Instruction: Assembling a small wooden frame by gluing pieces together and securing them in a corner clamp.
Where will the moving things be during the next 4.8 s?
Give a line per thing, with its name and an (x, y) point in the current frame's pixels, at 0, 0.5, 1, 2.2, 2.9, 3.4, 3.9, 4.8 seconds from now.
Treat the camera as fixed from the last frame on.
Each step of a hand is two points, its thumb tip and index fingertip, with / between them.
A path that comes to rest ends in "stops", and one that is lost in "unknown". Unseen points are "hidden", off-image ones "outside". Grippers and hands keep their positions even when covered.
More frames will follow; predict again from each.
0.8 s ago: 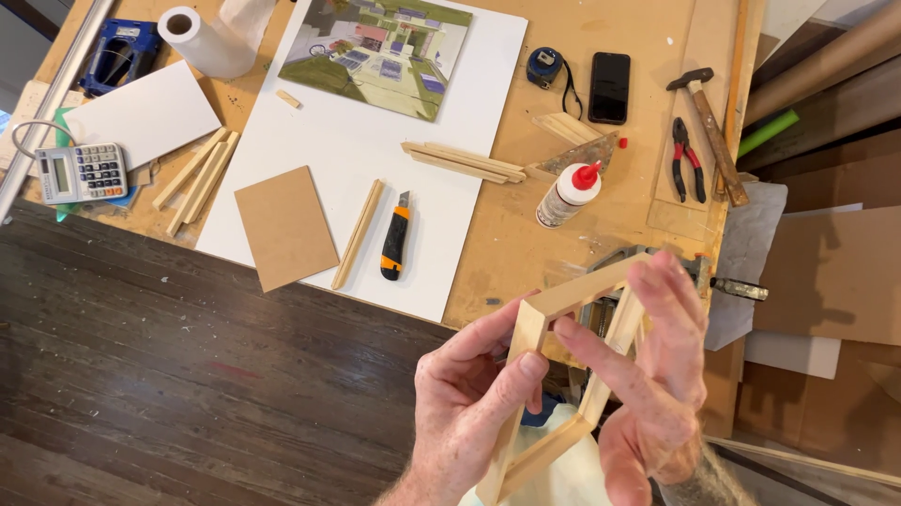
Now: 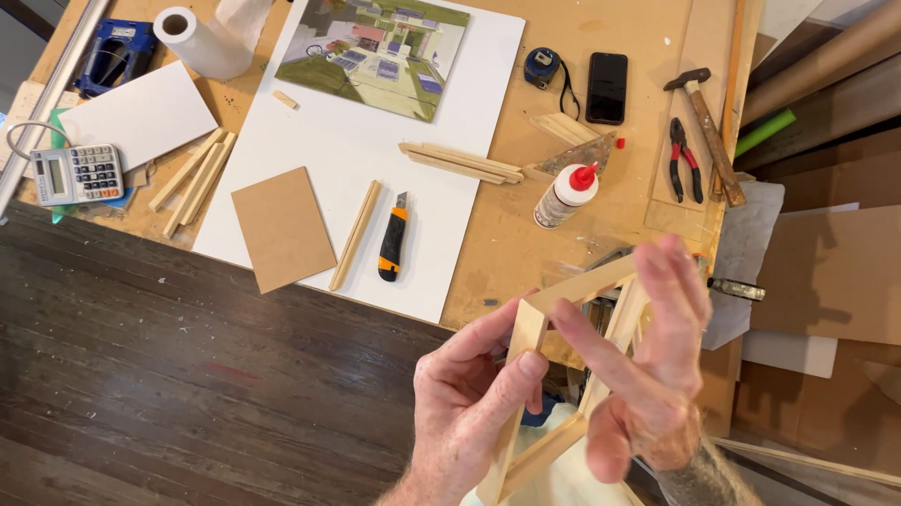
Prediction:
small rectangular wooden frame: (566, 372) (566, 379) (573, 384) (569, 393) (556, 301) (579, 289) (506, 276) (301, 147)
left hand: (536, 365)/(526, 298) (549, 382)/(547, 315) (543, 382)/(543, 318) (464, 304)/(495, 287) (457, 227)/(478, 213) (473, 217)/(492, 197) (428, 216)/(445, 208) (237, 166)/(243, 164)
right hand: (618, 484)/(555, 311) (546, 361)/(588, 211) (552, 350)/(588, 193) outside/(784, 277) (763, 253)/(697, 174) (745, 242)/(704, 158) (729, 267)/(682, 203) (583, 309)/(567, 273)

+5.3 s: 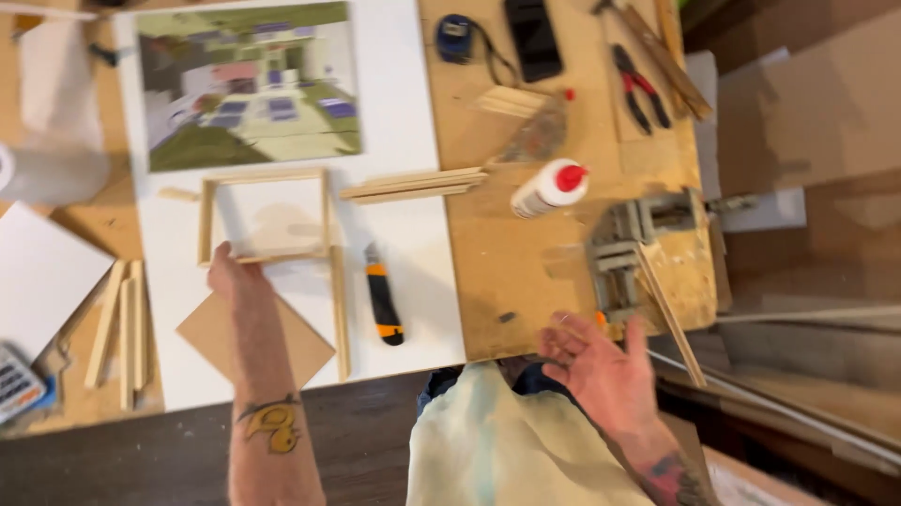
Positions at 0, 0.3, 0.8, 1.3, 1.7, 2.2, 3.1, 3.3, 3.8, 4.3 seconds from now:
left hand: (231, 243)/(224, 244) (232, 239)/(223, 237) (340, 306)/(317, 302) (593, 392)/(555, 340) (674, 487)/(659, 384) outside/(689, 412) outside/(780, 482) outside/(723, 471) outside/(763, 470) outside/(628, 433)
right hand: (638, 316)/(555, 319) (568, 368)/(543, 364) (568, 358)/(544, 342) (656, 472)/(582, 423) outside/(677, 459) outside outside/(682, 439) outside/(649, 480) outside/(708, 499) outside

